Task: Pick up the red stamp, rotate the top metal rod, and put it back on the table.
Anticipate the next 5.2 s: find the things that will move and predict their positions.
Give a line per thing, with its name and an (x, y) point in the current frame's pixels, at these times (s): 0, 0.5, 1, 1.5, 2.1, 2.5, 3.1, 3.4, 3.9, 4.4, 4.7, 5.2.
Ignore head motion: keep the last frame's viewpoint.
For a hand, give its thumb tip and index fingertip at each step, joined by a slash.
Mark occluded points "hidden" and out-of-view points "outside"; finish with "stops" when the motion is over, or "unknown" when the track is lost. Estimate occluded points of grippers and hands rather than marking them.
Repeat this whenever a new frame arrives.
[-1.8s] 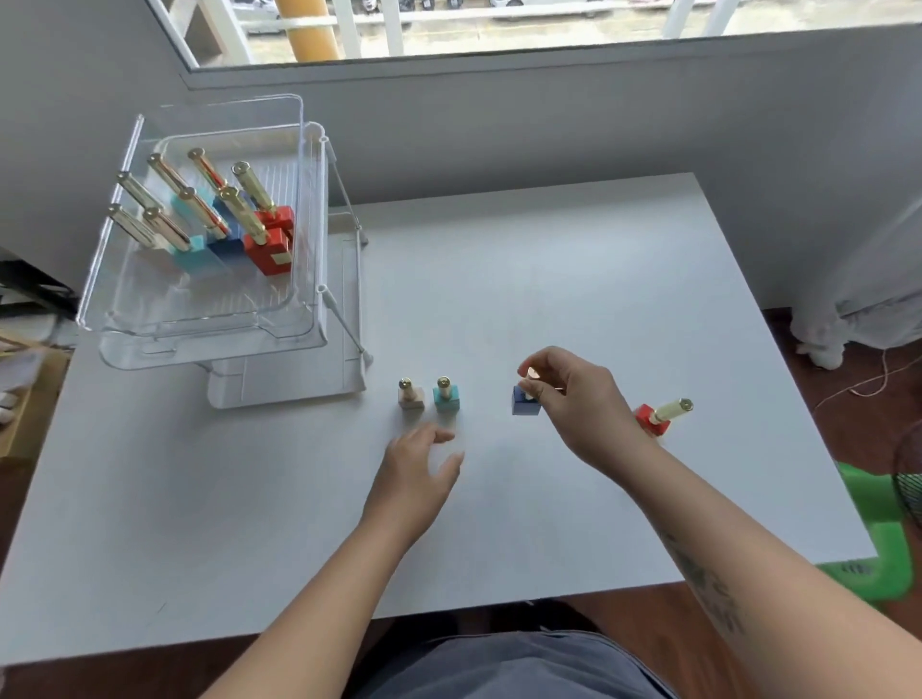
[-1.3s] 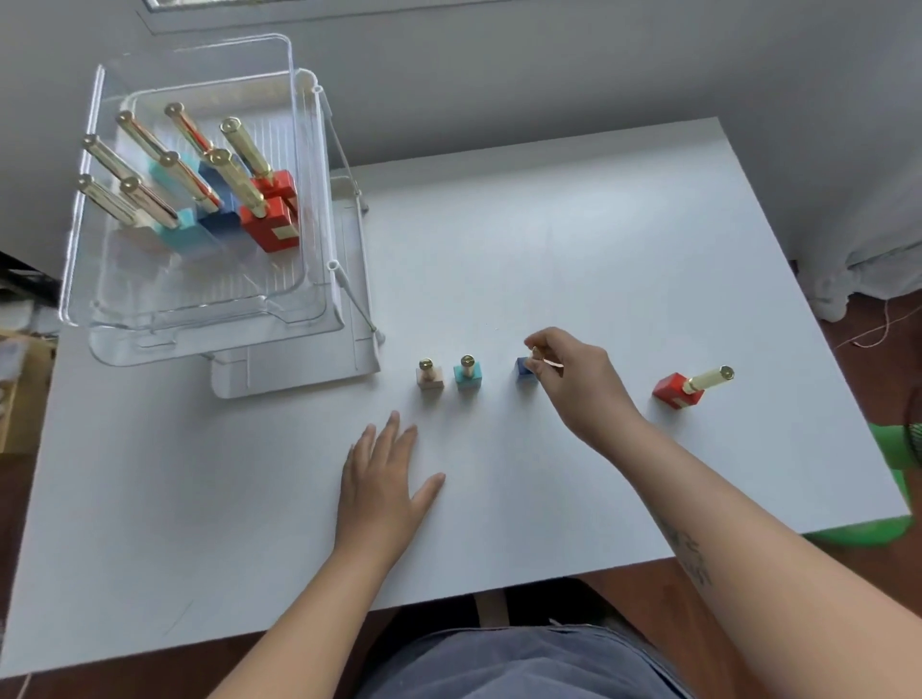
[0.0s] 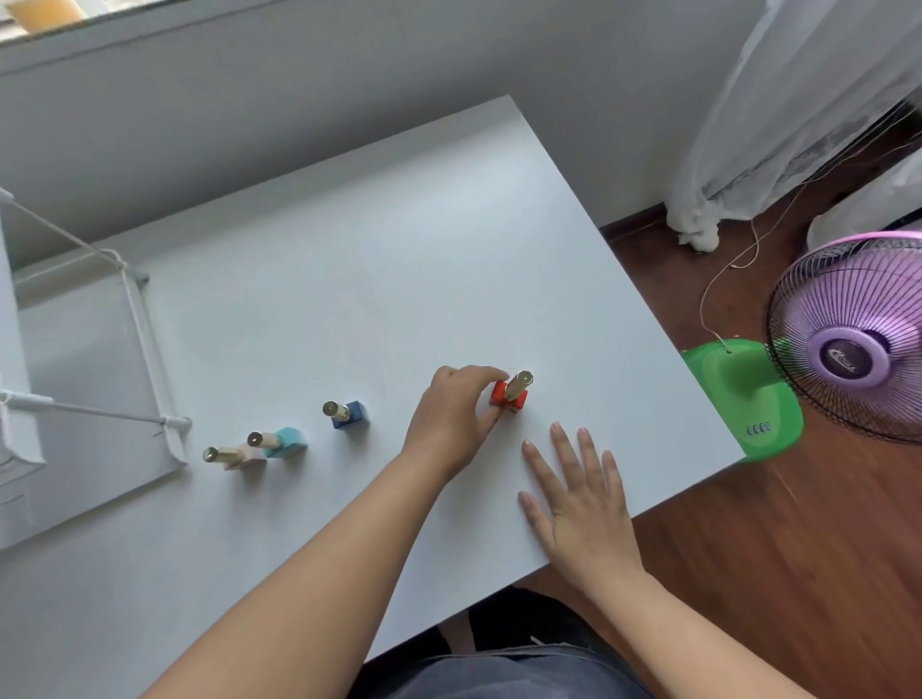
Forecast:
red stamp with gold rod: (511, 392) (445, 423) (341, 479) (304, 477) (312, 457) (319, 447) (349, 426) (366, 420) (420, 398) (424, 405) (423, 390) (406, 392)
left hand: (504, 397)/(507, 378) (457, 437)/(452, 430) (364, 492)/(361, 473) (327, 487)/(330, 459) (332, 466)/(333, 440) (335, 458)/(335, 433) (362, 440)/(362, 418) (376, 433)/(372, 412) (420, 418)/(415, 401) (432, 424)/(420, 401) (358, 514)/(339, 485) (327, 561)/(297, 527)
right hand: (531, 496)/(535, 444) (523, 477)/(533, 431) (355, 428)/(352, 399) (311, 425)/(298, 400) (304, 393)/(317, 383) (321, 383)/(317, 374) (317, 379)/(353, 356) (360, 364)/(360, 352) (419, 350)/(406, 338) (418, 377)/(417, 373) (427, 381)/(419, 377) (400, 395)/(392, 364)

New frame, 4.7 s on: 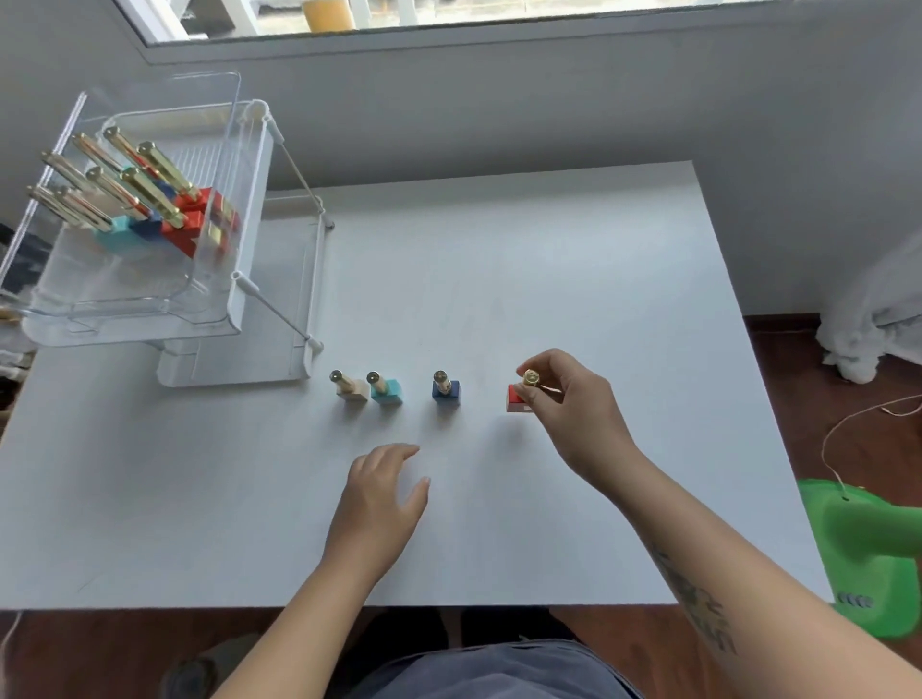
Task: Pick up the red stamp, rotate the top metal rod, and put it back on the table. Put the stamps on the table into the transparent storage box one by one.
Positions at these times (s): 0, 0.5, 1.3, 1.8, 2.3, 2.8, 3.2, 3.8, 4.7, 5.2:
red stamp with gold rod: (521, 395) (502, 392) stops
beige stamp with gold rod: (350, 388) (350, 388) (350, 388) (347, 363) (279, 230) (47, 229) (60, 272) (66, 281) stops
teal stamp with gold rod: (383, 388) (383, 388) (383, 388) (372, 360) (323, 217) (92, 231) (86, 267) (100, 278) stops
left hand: (423, 479)/(416, 449) (381, 509)/(367, 469) (341, 386)/(336, 367) (329, 360)/(330, 352) (246, 203)/(240, 189) (4, 215)/outside (18, 258)/(14, 248) outside (400, 278)/(395, 253) (439, 381)/(441, 359)
right hand: (528, 388)/(523, 382) (499, 392)/(502, 363) (368, 386)/(375, 372) (364, 344)/(372, 339) (292, 168)/(308, 169) (2, 165)/(51, 172) (9, 226)/(41, 229) outside (466, 263)/(474, 243) (509, 376)/(505, 359)

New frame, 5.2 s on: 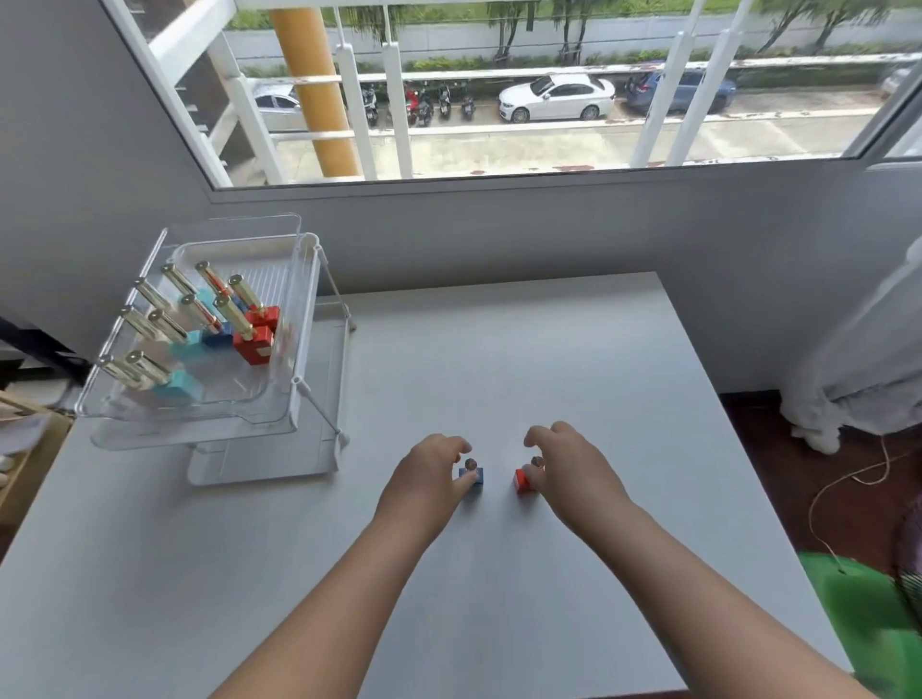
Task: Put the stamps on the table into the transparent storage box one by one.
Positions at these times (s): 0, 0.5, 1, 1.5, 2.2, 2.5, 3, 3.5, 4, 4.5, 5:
blue stamp with gold rod: (473, 474) (472, 475) (476, 392) (457, 327) (173, 341) (188, 366) (212, 373) stops
red stamp with gold rod: (526, 477) (524, 475) (528, 387) (521, 317) (223, 325) (227, 352) (240, 370) (248, 367) stops
blue stamp with gold rod: (226, 295) (226, 295) (226, 295) (226, 295) (226, 295) (226, 295) (226, 295) (226, 295) (229, 260) (246, 234) (238, 230)
red stamp with gold rod: (259, 311) (259, 311) (259, 311) (259, 311) (259, 311) (259, 311) (259, 311) (259, 311) (266, 263) (283, 235) (276, 230)
left hand: (473, 466)/(471, 446) (470, 467)/(470, 467) (471, 375)/(469, 372) (454, 294)/(449, 285) (145, 314)/(140, 304) (162, 344)/(160, 336) (190, 353)/(191, 331) (202, 266)/(211, 244) (220, 233)/(225, 224) (236, 205)/(243, 201) (234, 208)/(234, 180)
right hand: (535, 460)/(528, 444) (538, 461)/(537, 459) (538, 351)/(543, 353) (516, 254)/(531, 260) (171, 268)/(202, 273) (182, 311)/(203, 307) (189, 345)/(210, 332) (226, 281)/(233, 268) (251, 223)/(254, 222) (278, 197)/(272, 196) (258, 194)/(268, 173)

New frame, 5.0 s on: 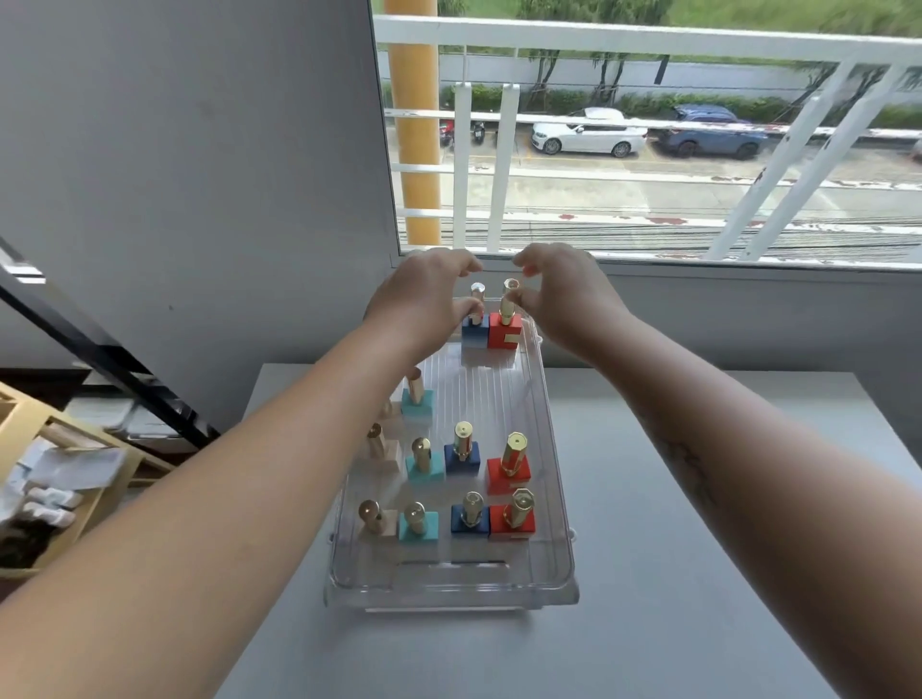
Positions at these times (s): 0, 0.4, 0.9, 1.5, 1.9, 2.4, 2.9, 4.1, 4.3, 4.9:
blue stamp with gold rod: (470, 515) (470, 515) (470, 515) (470, 515) (470, 515) (470, 515) (470, 515) (484, 351) (486, 354) hidden
red stamp with gold rod: (514, 516) (514, 516) (514, 516) (514, 516) (514, 516) (514, 516) (514, 516) (522, 362) (497, 360) (497, 360)
blue stamp with gold rod: (462, 451) (462, 451) (464, 453) (472, 344) (477, 337) (477, 324) stops
red stamp with gold rod: (510, 466) (510, 466) (510, 468) (507, 350) (510, 338) (508, 327) stops
left hand: (479, 299)/(477, 264) (473, 353)/(470, 338) (475, 439)/(480, 410) (474, 318)/(479, 310) (479, 311)/(483, 298) (492, 359)/(491, 348) (483, 524)/(473, 483) (495, 330)/(482, 312) (495, 327)/(482, 310) (396, 348)/(387, 334)
right hand: (511, 286)/(515, 258) (521, 345)/(515, 341) (507, 456)/(503, 438) (510, 319)/(506, 311) (509, 308)/(514, 294) (522, 334)/(523, 321) (496, 517)/(505, 488) (514, 334)/(523, 305) (517, 344)/(532, 309) (423, 364)/(434, 340)

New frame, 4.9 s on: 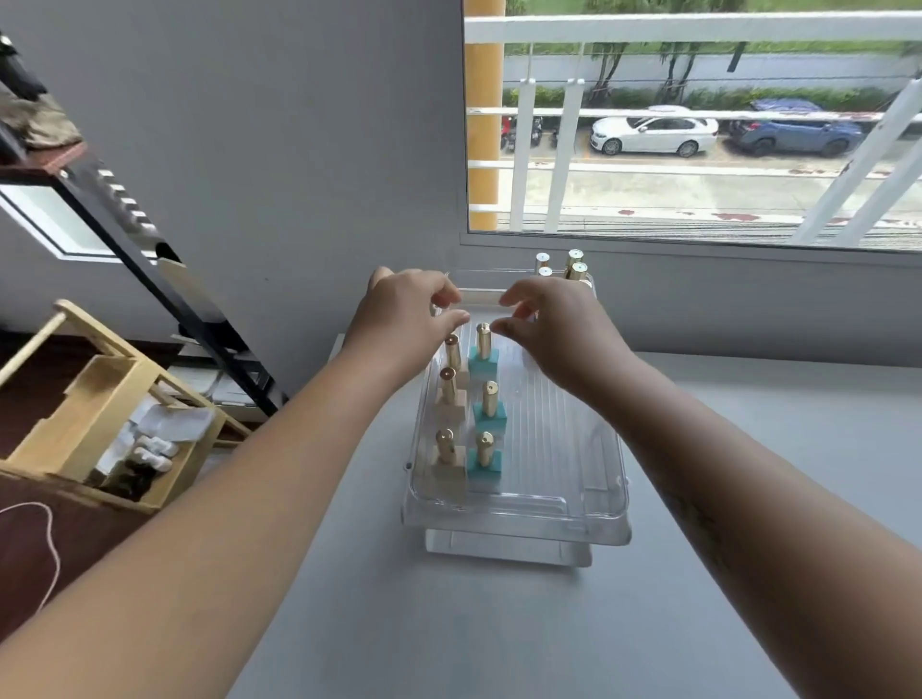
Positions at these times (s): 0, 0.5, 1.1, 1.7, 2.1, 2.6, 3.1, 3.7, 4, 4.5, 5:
beige stamp with gold rod: (448, 451) (448, 451) (448, 451) (448, 451) (448, 451) (448, 451) (448, 451) (448, 451) (448, 455) (460, 349) (461, 316)
teal stamp with gold rod: (484, 455) (484, 455) (484, 455) (484, 455) (484, 455) (484, 455) (484, 455) (484, 455) (481, 458) (494, 347) (484, 317)
beige stamp with gold rod: (455, 360) (451, 352) (460, 294) (452, 280) stops
teal stamp with gold rod: (484, 356) (479, 351) (485, 295) (478, 280) stops
beige stamp with gold rod: (449, 395) (449, 395) (449, 395) (449, 395) (449, 396) (457, 326) (457, 305) (453, 297) stops
teal stamp with gold rod: (490, 408) (490, 408) (490, 408) (490, 408) (487, 410) (489, 316) (481, 306) (479, 298) stops
left hand: (467, 304)/(459, 293) (455, 337)/(452, 331) (463, 273)/(458, 268) (454, 354)/(448, 336) (450, 391)/(447, 370) (461, 299)/(453, 295) (458, 288)/(453, 285) (456, 370)/(453, 361) (457, 458)/(448, 436) (463, 340)/(457, 332) (463, 309)/(457, 296)
right hand: (491, 318)/(500, 299) (474, 322)/(481, 324) (497, 274)/(489, 272) (492, 304)/(487, 311) (473, 403)/(475, 386) (482, 299)/(487, 297) (488, 290)/(486, 290) (480, 371)/(480, 368) (474, 466)/(479, 442) (496, 329)/(497, 326) (486, 304)/(490, 303)

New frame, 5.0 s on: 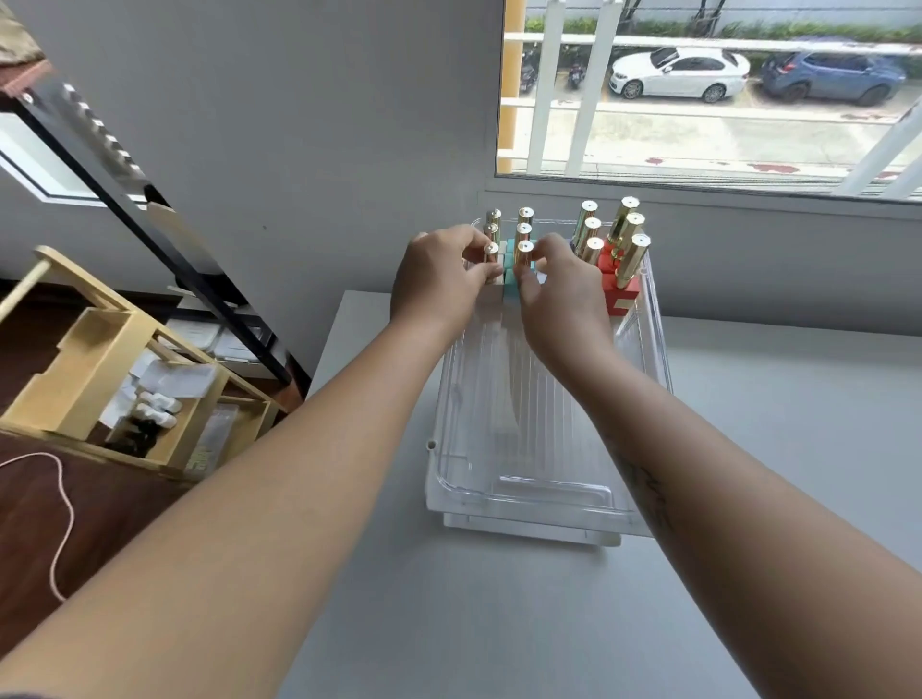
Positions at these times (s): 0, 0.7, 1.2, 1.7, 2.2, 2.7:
blue stamp with gold rod: (592, 252) (592, 252) (592, 252) (592, 252) (592, 274) (582, 273)
left hand: (496, 266)/(489, 251) (457, 315)/(482, 309) (462, 304)/(458, 279) (600, 302)/(571, 266) (588, 292)/(585, 269) (561, 293)/(567, 279)
right hand: (525, 261)/(528, 260) (492, 284)/(510, 251) (487, 312)/(537, 256) (639, 444)/(679, 381) (647, 451)/(678, 386) (645, 452)/(676, 384)

